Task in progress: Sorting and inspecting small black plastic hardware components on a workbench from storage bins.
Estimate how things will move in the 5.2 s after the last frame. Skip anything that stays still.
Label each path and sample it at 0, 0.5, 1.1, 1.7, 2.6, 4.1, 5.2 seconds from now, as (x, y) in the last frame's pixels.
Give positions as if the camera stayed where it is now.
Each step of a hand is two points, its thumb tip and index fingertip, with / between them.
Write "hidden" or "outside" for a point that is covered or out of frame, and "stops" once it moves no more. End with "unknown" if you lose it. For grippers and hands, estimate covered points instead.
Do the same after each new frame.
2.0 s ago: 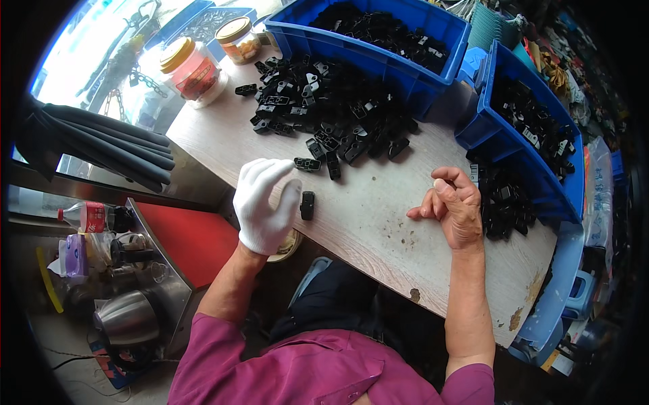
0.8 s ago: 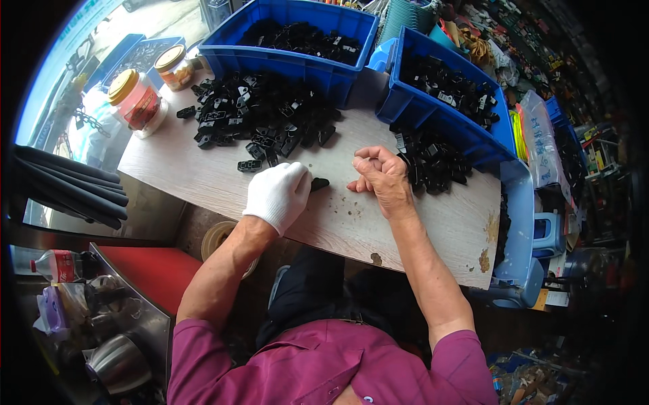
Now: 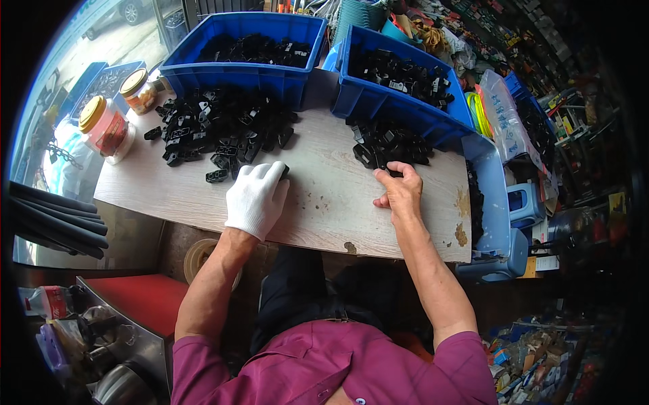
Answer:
black plastic insert: (284, 171) (291, 176) (305, 188) (364, 191) hidden hidden hidden
black plastic housing: (392, 172) (392, 172) (374, 184) (373, 191) (379, 194) hidden hidden
black plastic insert: (216, 176) (216, 176) (216, 176) (216, 176) (216, 176) (311, 191) (353, 201)
black plastic housing: hidden hidden hidden hidden hidden (409, 177) (379, 193)
left hand: (282, 180)/(280, 169) (279, 182)/(286, 170) (298, 199)/(300, 182) (352, 194)/(362, 182) (359, 204)/(371, 191) (299, 197)/(303, 190) (341, 207)/(348, 191)
right hand: (376, 170)/(386, 165) (375, 169)/(383, 166) (377, 185)/(380, 184) (370, 199)/(372, 189) (375, 203)/(368, 189) (391, 174)/(401, 174) (383, 196)/(387, 192)

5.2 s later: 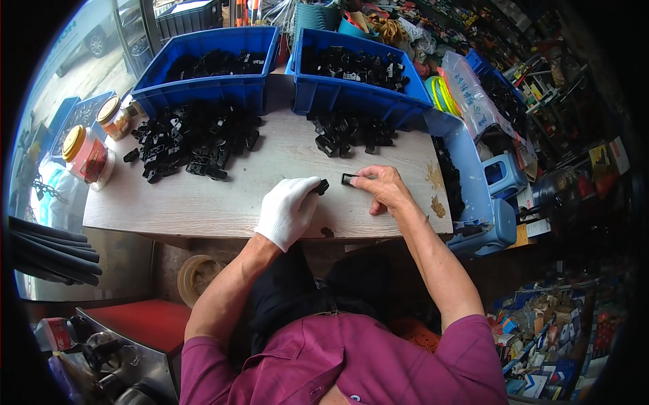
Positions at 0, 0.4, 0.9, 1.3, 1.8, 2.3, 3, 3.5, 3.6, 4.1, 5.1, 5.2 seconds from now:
black plastic insert: (321, 187) (348, 179) hidden hidden hidden hidden hidden hidden hidden hidden hidden hidden
black plastic housing: (350, 180) (355, 182) (361, 182) (352, 182) (439, 140) hidden hidden hidden hidden hidden hidden hidden
black plastic insert: (217, 174) (217, 174) (217, 174) (217, 174) (227, 182) (271, 174) (276, 179) (329, 182) (346, 183) hidden hidden hidden
black plastic housing: hidden hidden hidden hidden hidden (388, 143) (383, 148) (354, 187) (349, 194) (354, 194) (356, 192) (349, 192)
left hand: (313, 196)/(316, 181) (337, 182)/(345, 172) (341, 191)/(354, 177) (306, 184)/(310, 164) (238, 196)/(232, 184) (265, 182)/(265, 180) (268, 184)/(270, 176) (319, 186)/(324, 174) (335, 189)/(343, 180) (338, 198)/(350, 187) (337, 203)/(346, 187) (322, 182)/(331, 167)
right hand: (354, 181)/(358, 178) (352, 187)/(354, 178) (357, 190)/(352, 180) (354, 190)/(358, 182) (431, 139)/(439, 140) (379, 145)/(385, 136) (381, 151)/(389, 147) (363, 196)/(364, 189) (356, 201)/(356, 193) (358, 201)/(355, 193) (353, 202)/(351, 191) (351, 201)/(353, 193)

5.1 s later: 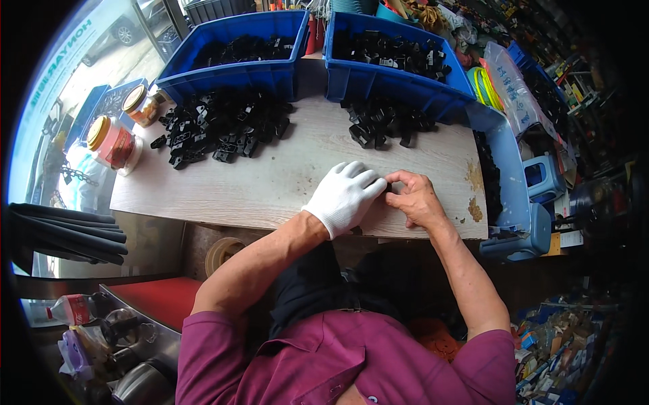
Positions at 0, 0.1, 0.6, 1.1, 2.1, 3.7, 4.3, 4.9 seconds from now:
black plastic housing: hidden hidden hidden hidden (426, 132) (410, 182) (398, 179) hidden
left hand: (369, 197)/(379, 181) (354, 175)/(364, 159) (301, 148)/(312, 134) (300, 141)/(300, 141) (309, 157)/(318, 147) (390, 185)/(406, 176) (358, 172)/(372, 153) (297, 159)/(306, 148)
right hand: (386, 197)/(386, 186) (384, 196)/(387, 187) (464, 145)/(464, 149) (434, 132)/(441, 124) (425, 141)/(431, 138) (398, 189)/(397, 180) (401, 188)/(404, 180) (431, 145)/(436, 142)

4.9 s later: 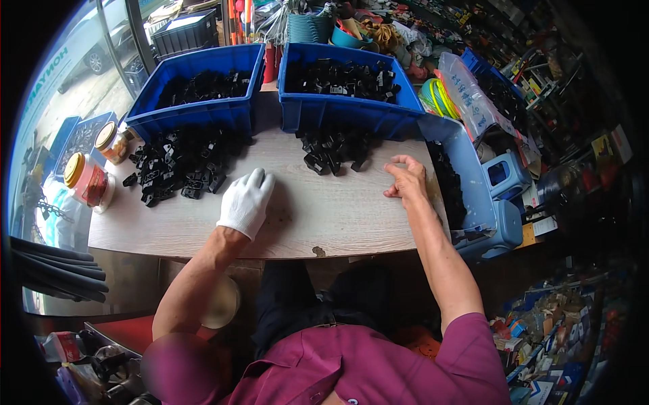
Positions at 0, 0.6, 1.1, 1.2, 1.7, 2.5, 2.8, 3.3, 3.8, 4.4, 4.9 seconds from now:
black plastic insert: hidden hidden hidden (289, 189) (299, 192) (314, 195) (334, 183) hidden hidden hidden hidden
black plastic housing: (358, 164) (356, 164) (355, 167) (356, 163) (355, 166) (350, 176) (348, 185) (354, 195) (354, 188) hidden hidden
left hand: (258, 190)/(265, 180) (274, 199)/(291, 180) (279, 200)/(294, 178) (278, 196)/(288, 181) (284, 199)/(299, 184) (307, 202)/(312, 188) (325, 192)/(333, 177) (334, 205)/(344, 192) (261, 186)/(262, 171) (249, 184)/(259, 171) (257, 184)/(260, 172)
right hand: (385, 163)/(390, 159) (360, 168)/(363, 161) (361, 167)/(367, 167) (359, 167)/(365, 166) (357, 169)/(362, 166) (352, 184)/(355, 172) (349, 194)/(350, 183) (351, 205)/(345, 193) (355, 195)/(360, 189) (391, 151)/(398, 140) (370, 144)/(372, 130)

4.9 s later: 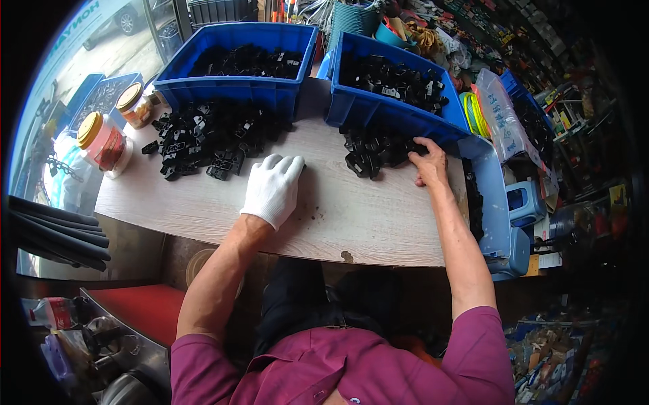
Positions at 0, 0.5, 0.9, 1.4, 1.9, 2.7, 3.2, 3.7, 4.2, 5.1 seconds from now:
black plastic insert: (303, 167) (309, 172) (308, 165) (367, 191) hidden hidden hidden hidden hidden hidden
black plastic housing: (417, 149) (420, 158) (409, 166) (372, 194) (368, 199) (452, 168) hidden hidden hidden hidden
black plastic insert: hidden hidden hidden hidden hidden hidden hidden (232, 180) (250, 180) (284, 181)
black plastic housing: hidden hidden hidden hidden hidden hidden hidden (406, 170) (393, 178) (381, 195)
left hand: (294, 175)/(300, 164) (301, 178)/(302, 173) (306, 172)/(307, 155) (357, 193)/(366, 180) (350, 210)/(359, 197) (231, 184)/(226, 172) (213, 178)/(209, 161) (228, 183)/(229, 175) (276, 196)/(279, 183) (277, 188)/(279, 177)
right hand: (412, 155)/(416, 140) (415, 162)/(423, 160) (404, 172)/(408, 171) (362, 203)/(362, 193) (362, 208)/(358, 194) (447, 171)/(450, 174) (411, 161)/(413, 170) (401, 163)/(403, 167) (393, 183)/(401, 179) (381, 202)/(386, 197)

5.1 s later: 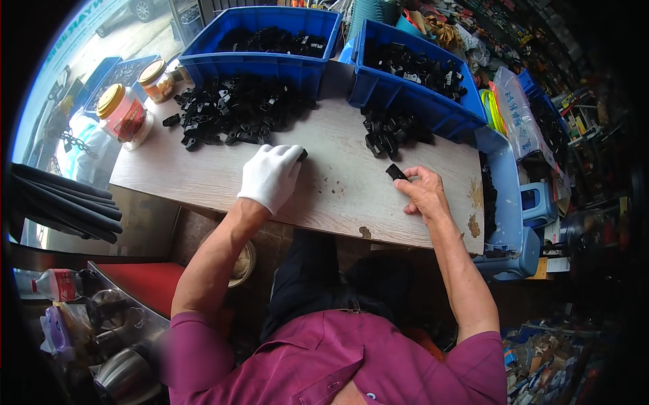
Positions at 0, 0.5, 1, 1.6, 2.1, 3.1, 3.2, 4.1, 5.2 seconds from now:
black plastic insert: (302, 155) (378, 184) hidden hidden hidden hidden hidden hidden hidden
black plastic housing: (396, 174) (384, 186) (388, 185) (424, 167) hidden hidden hidden hidden hidden
black plastic insert: hidden hidden hidden hidden (293, 141) (303, 147) (309, 151) (359, 170) hidden
black plastic housing: hidden hidden hidden hidden hidden (417, 160) (413, 166) (405, 168) (402, 184)
left hand: (295, 162)/(297, 151) (367, 184)/(378, 176) (367, 196)/(380, 182) (270, 144)/(272, 137) (281, 150)/(291, 139) (294, 153)/(299, 137) (302, 157)/(305, 141) (352, 176)/(357, 158) (382, 188)/(395, 178)
right hand: (396, 181)/(401, 177) (380, 193)/(379, 182) (383, 195)/(379, 182) (425, 173)/(430, 170) (432, 148)/(436, 144) (420, 157)/(422, 165) (416, 162)/(418, 174) (403, 178)/(408, 166) (394, 190)/(393, 180)

